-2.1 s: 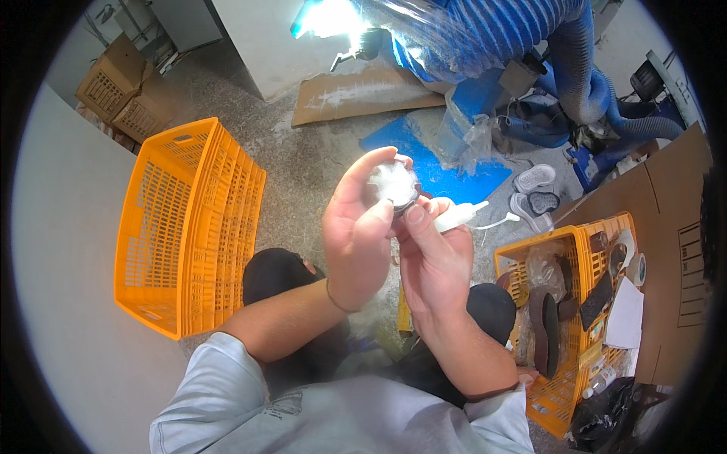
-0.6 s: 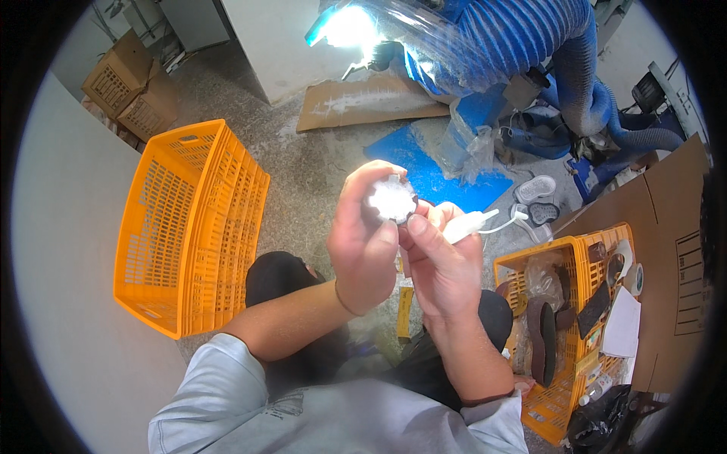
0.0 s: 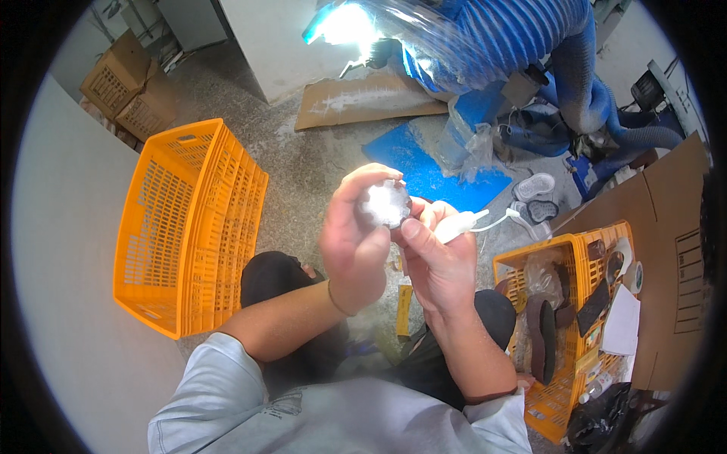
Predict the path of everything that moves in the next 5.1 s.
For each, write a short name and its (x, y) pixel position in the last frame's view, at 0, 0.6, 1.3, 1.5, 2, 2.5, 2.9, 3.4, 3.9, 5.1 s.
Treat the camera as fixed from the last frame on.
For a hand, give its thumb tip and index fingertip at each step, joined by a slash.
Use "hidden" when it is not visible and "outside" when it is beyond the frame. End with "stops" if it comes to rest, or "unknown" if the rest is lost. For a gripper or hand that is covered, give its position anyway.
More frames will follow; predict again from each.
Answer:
metal sanding drum with brown sandpaper: (384, 204) (386, 208) (391, 211) (392, 211) (393, 210) (394, 210) stops
left hand: (382, 234)/(376, 170) (381, 240)/(388, 180) (383, 242)/(392, 182) (383, 240)/(391, 181) (386, 239)/(394, 182) (387, 239)/(395, 181) stops
right hand: (403, 225)/(410, 225) (405, 232)/(425, 244) (408, 235)/(401, 205) (406, 231)/(425, 239) (410, 232)/(400, 204) (412, 232)/(401, 201) (410, 231)/(399, 199) (409, 229)/(430, 237) (409, 228)/(429, 235) (416, 230)/(403, 200)

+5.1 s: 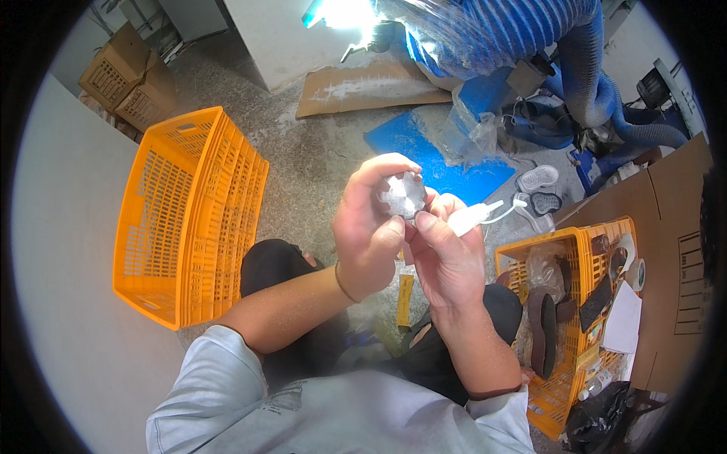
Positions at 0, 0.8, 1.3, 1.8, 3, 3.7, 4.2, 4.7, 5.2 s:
metal sanding drum with brown sandpaper: (401, 195) (402, 196) (410, 202) (415, 223) (418, 217) stops
small white glue bottle with tethered cap: (467, 219) (467, 220) (476, 226) (474, 244) (472, 232) stops
left hand: (395, 225)/(402, 164) (393, 227)/(402, 166) (410, 235)/(412, 171) (421, 242)/(423, 193) (422, 236)/(425, 191) (422, 235)/(427, 190) (423, 235)/(426, 189) (422, 232)/(425, 189) (424, 229)/(426, 186)
right hand: (419, 218)/(406, 187) (418, 219)/(406, 185) (425, 221)/(425, 203) (431, 245)/(451, 259) (439, 233)/(446, 234) (439, 234)/(452, 244) (439, 236)/(452, 243) (436, 234)/(450, 241) (438, 232)/(446, 239)

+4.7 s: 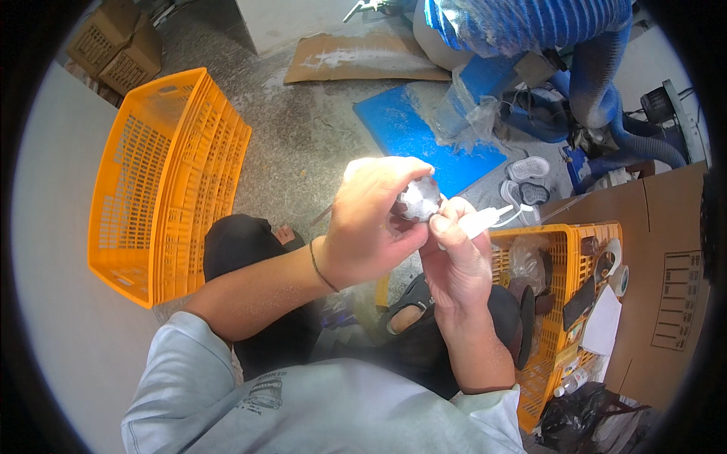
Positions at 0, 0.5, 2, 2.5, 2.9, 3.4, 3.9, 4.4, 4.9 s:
metal sanding drum with brown sandpaper: (417, 200) (416, 197) (417, 202) (420, 199) (427, 226) (425, 217) (418, 208) stops
small white glue bottle with tethered cap: (477, 222) (475, 222) (476, 226) (496, 233) (471, 247) (459, 246) (453, 250) (447, 247) (446, 247)
left hand: (419, 217)/(430, 170) (421, 214)/(431, 167) (418, 219)/(429, 171) (423, 231)/(422, 162) (425, 254)/(435, 196) (420, 248)/(432, 187) (417, 238)/(416, 182) stops
right hand: (437, 222)/(450, 230) (439, 219)/(445, 227) (434, 225)/(448, 236) (446, 227)/(466, 232) (435, 256)/(455, 236) (439, 258)/(453, 226) (446, 258)/(455, 237) stops

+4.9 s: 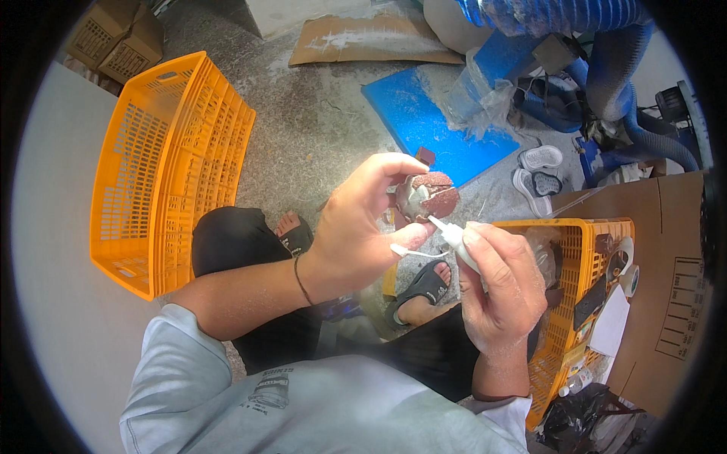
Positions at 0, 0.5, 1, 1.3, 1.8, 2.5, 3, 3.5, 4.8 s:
metal sanding drum with brown sandpaper: (428, 196) (433, 200) (454, 217) (459, 217) (458, 219) (454, 218) (455, 212) stops
small white glue bottle with tethered cap: (463, 244) (470, 244) (485, 246) (492, 247) (490, 249) (487, 248) (489, 240) stops
left hand: (430, 232)/(427, 169) (435, 233)/(435, 174) (444, 244)/(453, 184) (439, 244)/(449, 185) (433, 246)/(450, 185) (440, 243)/(450, 184) stops
right hand: (459, 256)/(469, 232) (467, 253)/(477, 232) (452, 249)/(481, 235) (454, 248)/(482, 234) (450, 249)/(480, 237) (450, 245)/(476, 236) stops

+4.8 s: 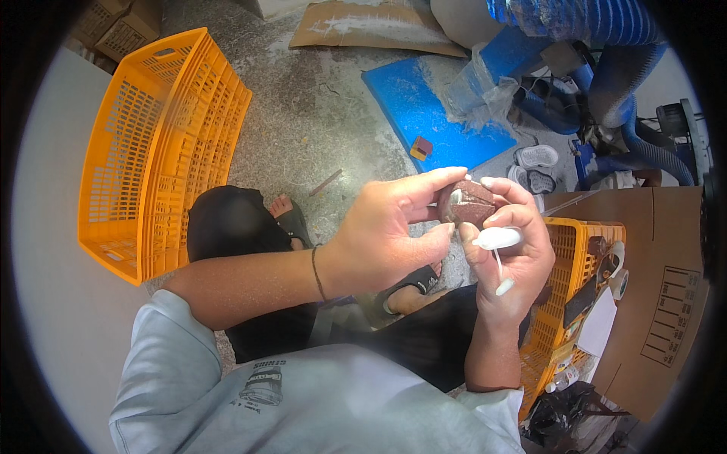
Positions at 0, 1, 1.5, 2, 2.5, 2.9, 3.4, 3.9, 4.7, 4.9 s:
metal sanding drum with brown sandpaper: (467, 204) (467, 205) (470, 206) (464, 194) (459, 189) (453, 185) (452, 186) (452, 186) (465, 204) (468, 205)
small white glue bottle with tethered cap: (499, 237) (498, 238) (504, 229) (519, 232) (489, 238) (483, 237) (477, 235) (476, 236) (496, 232) (502, 232)
left hand: (450, 232)/(462, 172) (451, 230)/(464, 172) (453, 232)/(471, 172) (452, 223)/(456, 164) (450, 218)/(460, 161) (448, 214)/(453, 158) (445, 215)/(452, 162) (444, 215)/(454, 163) (448, 237)/(467, 176) (450, 238)/(470, 174)
right hand: (460, 233)/(489, 226) (462, 233)/(489, 226) (470, 225)/(493, 221) (489, 229)/(514, 211) (478, 242)/(495, 219) (475, 239)/(486, 218) (470, 240)/(480, 218) (477, 247)/(480, 220) (457, 238)/(488, 217) (465, 233)/(496, 217)

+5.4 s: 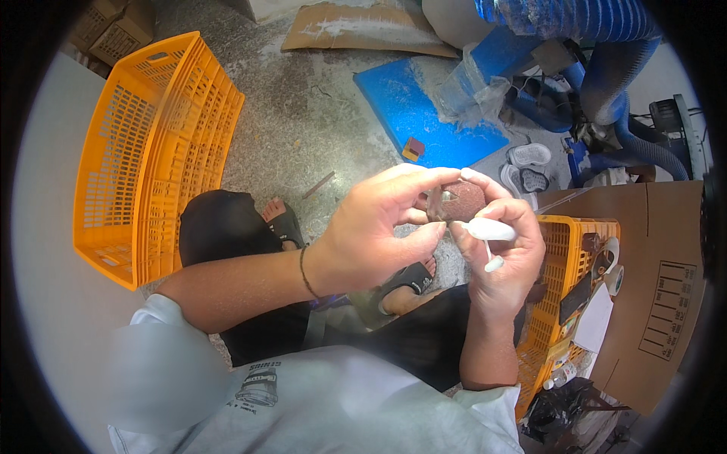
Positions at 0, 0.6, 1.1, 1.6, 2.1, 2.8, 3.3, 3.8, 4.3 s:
metal sanding drum with brown sandpaper: (457, 203) (451, 199) (453, 198) (453, 199) (453, 199) (445, 197) (417, 178) (411, 174) (416, 177)
small white glue bottle with tethered cap: (490, 229) (487, 223) (487, 226) (487, 229) (488, 230) (476, 231) (444, 206) stops
left hand: (432, 230)/(457, 173) (427, 225)/(455, 177) (430, 225)/(453, 160) (433, 228)/(452, 159) (440, 231)/(453, 160) (429, 232)/(443, 158) (398, 199)/(396, 143) (375, 191)/(386, 138) (387, 198)/(399, 147)
right hand: (453, 229)/(483, 215) (450, 223)/(478, 211) (449, 227)/(480, 213) (449, 231)/(482, 215) (451, 232)/(482, 216) (443, 234)/(469, 218) (428, 217)/(450, 204) (422, 214)/(451, 200) (428, 220)/(449, 201)

